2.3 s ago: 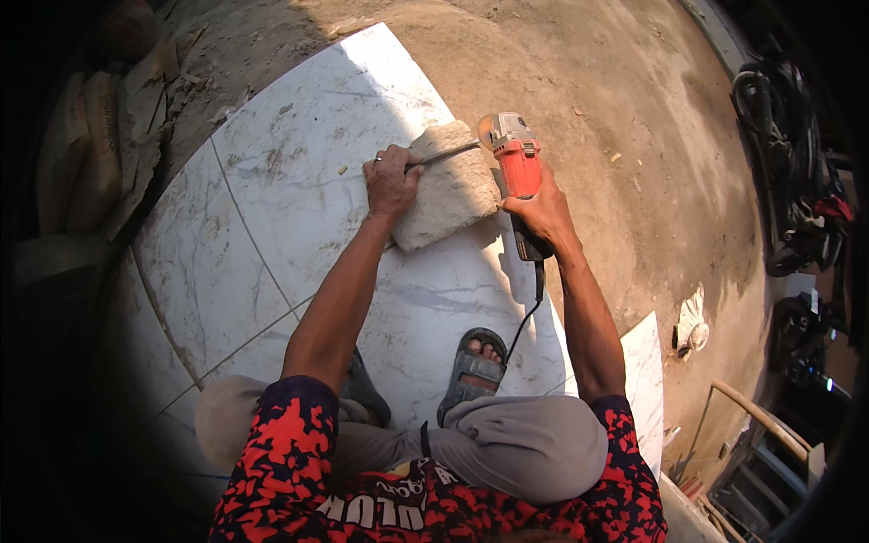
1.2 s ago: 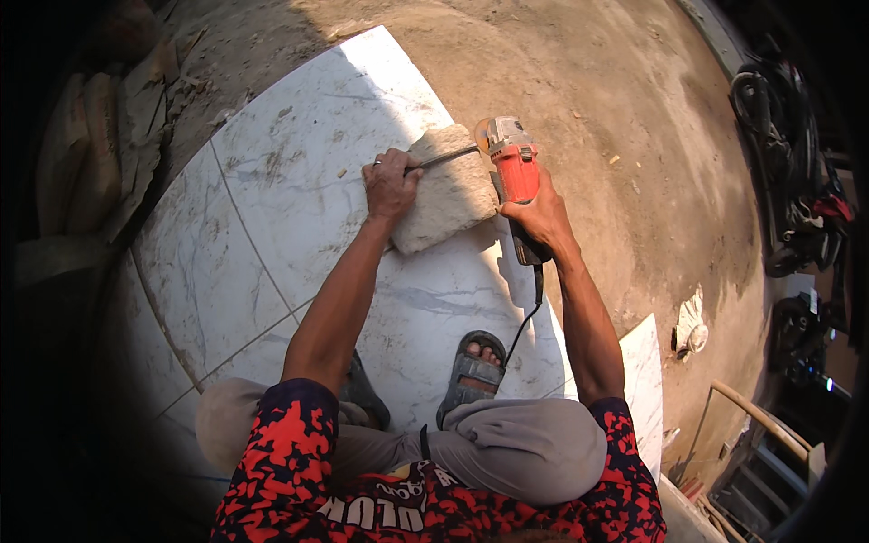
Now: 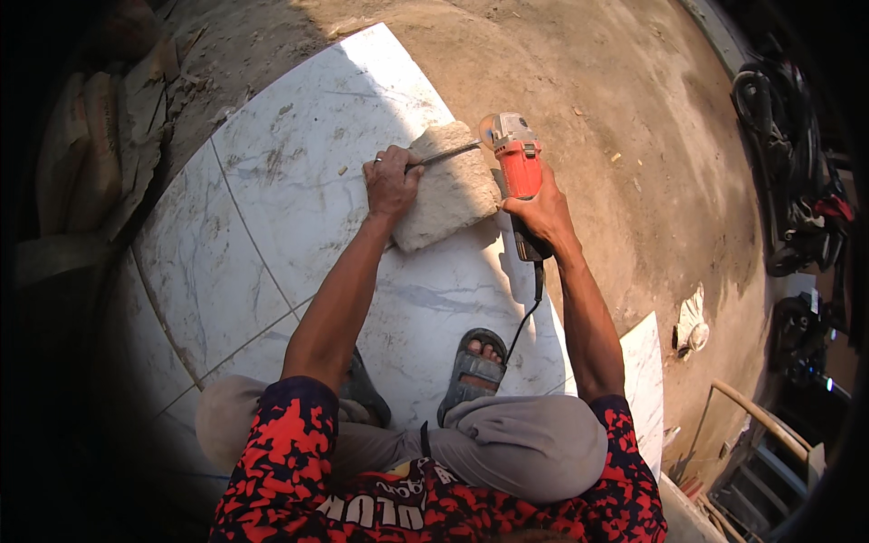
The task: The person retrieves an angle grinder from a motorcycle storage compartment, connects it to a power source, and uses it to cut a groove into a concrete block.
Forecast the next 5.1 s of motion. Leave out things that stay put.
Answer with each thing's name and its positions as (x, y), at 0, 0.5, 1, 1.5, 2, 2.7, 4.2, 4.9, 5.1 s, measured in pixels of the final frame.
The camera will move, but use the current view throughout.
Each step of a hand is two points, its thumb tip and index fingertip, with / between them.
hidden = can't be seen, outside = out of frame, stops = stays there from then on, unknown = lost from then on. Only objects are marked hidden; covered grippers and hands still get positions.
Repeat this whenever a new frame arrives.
red angle grinder: (523, 174) (519, 176) (544, 174) (554, 199) (519, 182) (521, 178) stops
right hand: (508, 204)/(532, 163) (506, 206)/(531, 164) (527, 203)/(556, 164) (536, 227)/(563, 188) (506, 211)/(534, 169) (503, 207)/(531, 166) stops

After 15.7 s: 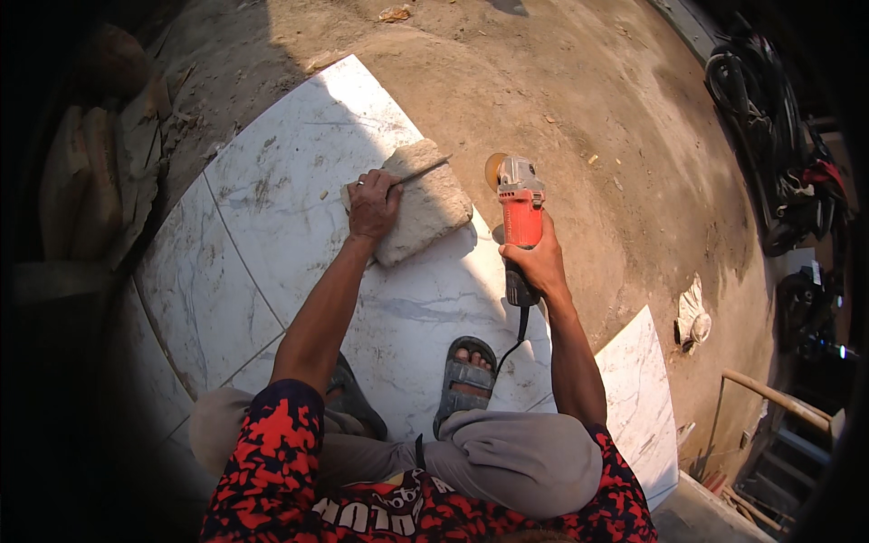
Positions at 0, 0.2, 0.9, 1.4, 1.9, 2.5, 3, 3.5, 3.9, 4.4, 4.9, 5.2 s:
red angle grinder: (521, 221) (500, 198) (490, 180) stops
right hand: (507, 247)/(533, 208) (487, 227)/(513, 184) (481, 208)/(505, 163) (477, 211)/(500, 168) (480, 207)/(503, 162) stops

